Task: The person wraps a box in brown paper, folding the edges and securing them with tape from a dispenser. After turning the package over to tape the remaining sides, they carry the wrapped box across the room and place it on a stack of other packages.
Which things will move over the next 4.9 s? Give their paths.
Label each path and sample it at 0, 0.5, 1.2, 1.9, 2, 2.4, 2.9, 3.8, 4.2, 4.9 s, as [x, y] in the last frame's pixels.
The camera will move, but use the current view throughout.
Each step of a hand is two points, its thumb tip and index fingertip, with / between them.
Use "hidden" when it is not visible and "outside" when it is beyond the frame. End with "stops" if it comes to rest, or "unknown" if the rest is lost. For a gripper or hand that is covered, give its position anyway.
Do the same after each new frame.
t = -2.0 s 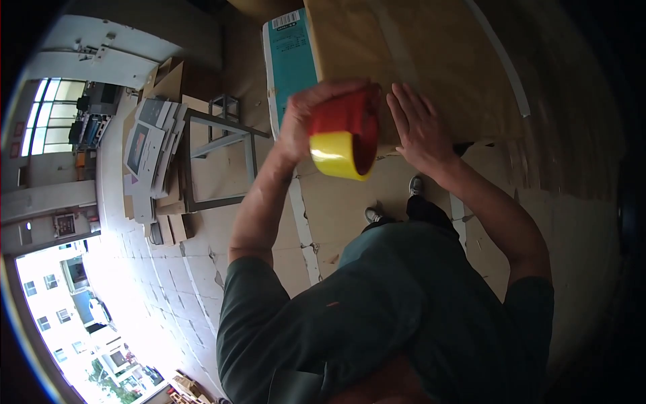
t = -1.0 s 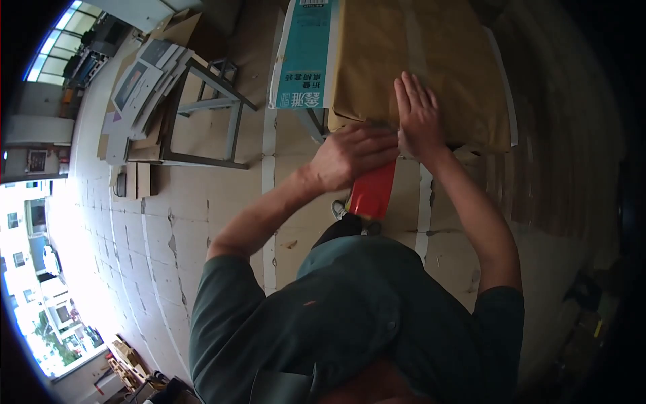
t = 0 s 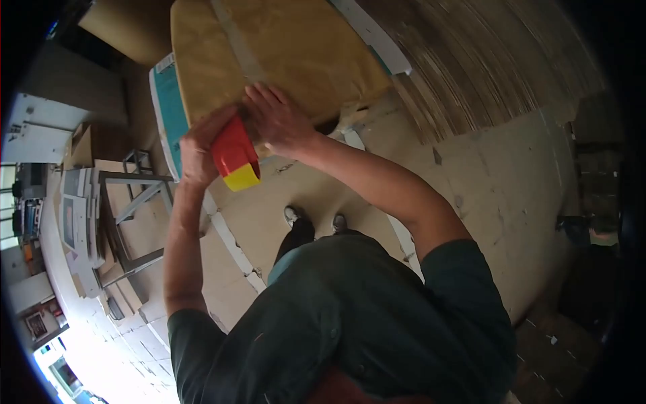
red tape dispenser with yellow tape roll: [235, 154] [265, 207] [279, 197] [256, 182] [252, 186] [214, 228] [169, 201] [135, 193] [158, 138] [71, 231]
left hand: [241, 135]/[235, 107] [263, 182]/[262, 158] [278, 186]/[278, 168] [271, 166]/[268, 151] [266, 178]/[262, 162] [225, 220]/[226, 213] [183, 193]/[186, 190] [141, 192]/[146, 191] [167, 142]/[169, 139] [78, 230]/[80, 236]

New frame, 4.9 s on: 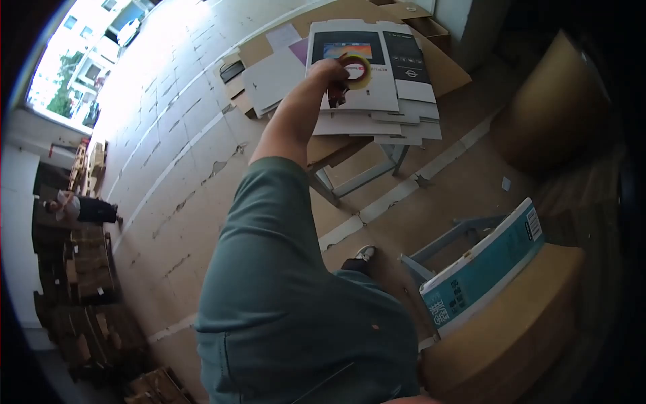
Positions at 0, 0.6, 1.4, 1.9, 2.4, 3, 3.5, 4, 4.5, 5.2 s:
box wrapped in brown paper: [510, 333] [510, 333] [486, 346] [480, 367] [481, 376] [481, 398] [493, 368] [490, 368] [461, 387] outside
left hand: [347, 82]/[337, 82] [448, 192]/[455, 176] [458, 294]/[471, 285] [455, 295]/[463, 282] [554, 256]/[556, 252] [534, 383]/[538, 365] [551, 317]/[546, 296] [523, 318]/[511, 301] [458, 352]/[470, 346] [478, 370]/[485, 347]
right hand: [458, 282]/[452, 270] [426, 364]/[428, 358] [417, 375]/[420, 364] outside outside/[434, 403] outside outside/[465, 391] [524, 386]/[522, 374] [479, 392]/[476, 379] outside

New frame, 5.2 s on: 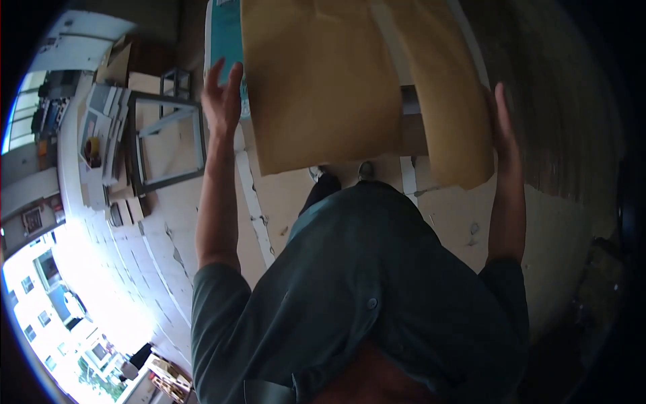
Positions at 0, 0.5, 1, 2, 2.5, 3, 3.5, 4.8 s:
red tape dispenser with yellow tape roll: [94, 151] [94, 151] [94, 151] [94, 151] [94, 151] [94, 151] [94, 151] [101, 102]
left hand: [251, 69]/[236, 61] [422, 98]/[442, 60] [427, 98]/[452, 72] [426, 99]/[452, 73] [423, 103]/[452, 74] [435, 93]/[442, 75] [175, 95]/[167, 79] [103, 98]/[102, 91]
right hand: [482, 87]/[464, 80] [459, 116]/[464, 116] [422, 113]/[427, 118] [413, 125]/[406, 131] [427, 105]/[415, 106] [445, 102]/[424, 100] [450, 85]/[431, 99] [443, 100]/[432, 105]

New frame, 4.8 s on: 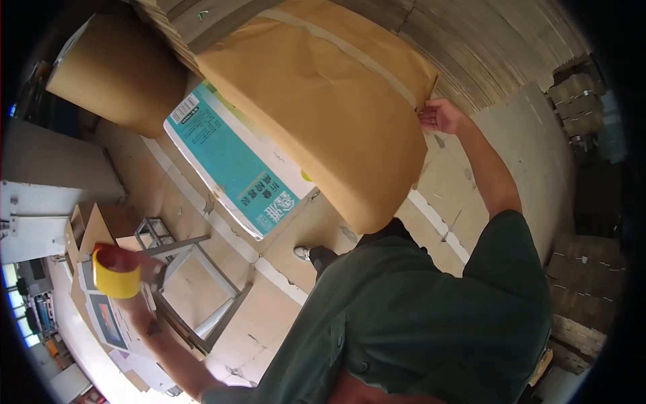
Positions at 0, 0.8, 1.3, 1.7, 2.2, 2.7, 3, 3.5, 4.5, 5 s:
red tape dispenser with yellow tape roll: [120, 271] [411, 55] [429, 58] [434, 101] [452, 131] [432, 165] [417, 148] [383, 228] [329, 202] [320, 93]
left hand: [119, 264]/[112, 258] [421, 47]/[403, 35] [437, 52]/[423, 36] [435, 89]/[428, 67] [445, 122]/[446, 101] [424, 161]/[424, 145] [410, 143]/[410, 128] [379, 229]/[370, 227] [326, 202]/[306, 198] [399, 117]/[380, 125]
right hand: [425, 100]/[419, 108] [421, 101]/[414, 110] [420, 100]/[415, 108] [421, 101]/[416, 108] [417, 101]/[414, 107] [421, 100]/[419, 108] [419, 100]/[419, 106] [422, 125]/[417, 129] [400, 132]/[396, 137] [413, 143]/[411, 141]

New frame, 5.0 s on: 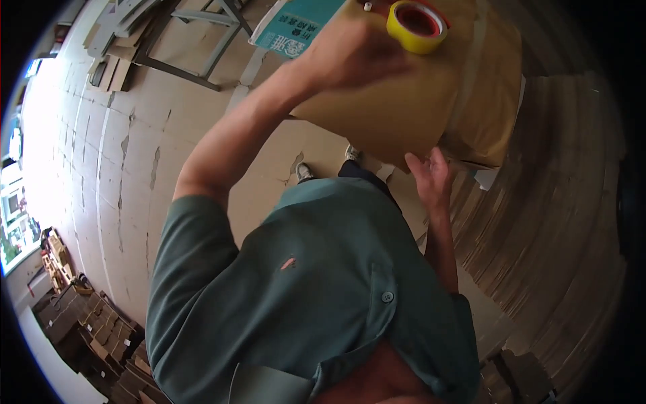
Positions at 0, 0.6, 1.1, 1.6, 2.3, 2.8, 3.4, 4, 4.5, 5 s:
left hand: [417, 65]/[399, 57] [388, 118]/[374, 111] [382, 144]/[374, 136] [402, 125]/[394, 125] [394, 130]/[392, 123] [398, 128]/[401, 118] [399, 128]/[402, 117] [309, 57]/[318, 58] [317, 107]/[331, 114] [325, 85]/[333, 90]
right hand: [406, 152]/[407, 153] [405, 136]/[407, 144] [410, 133]/[408, 139] [412, 150]/[417, 147] [322, 76]/[314, 73] [338, 102]/[324, 96] [344, 106]/[332, 96] [349, 112]/[334, 103] [353, 115]/[338, 100] [369, 123]/[373, 75]

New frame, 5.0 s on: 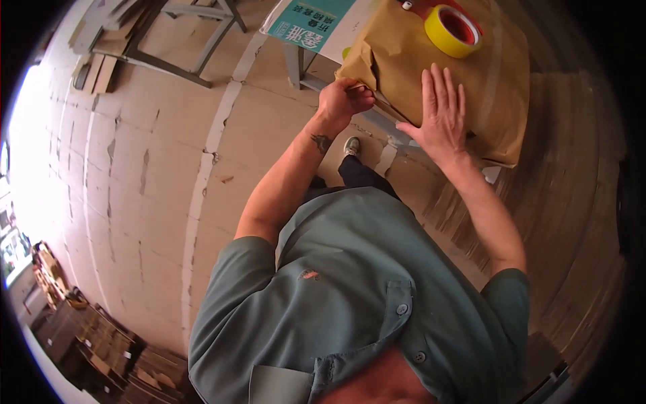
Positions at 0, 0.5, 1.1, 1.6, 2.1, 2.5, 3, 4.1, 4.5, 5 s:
red tape dispenser with yellow tape roll: [449, 27] [449, 27] [449, 27] [449, 27] [449, 27] [449, 27] [449, 27] [421, 59] [397, 106] [316, 193]
left hand: [350, 79]/[359, 85] [346, 74]/[355, 83] [374, 96]/[356, 95] [331, 139]/[329, 129] [358, 93]/[356, 90] [374, 98]/[363, 91] [336, 124]/[338, 114] [437, 54]/[454, 35] [407, 92]/[435, 74] [319, 180]/[343, 174]

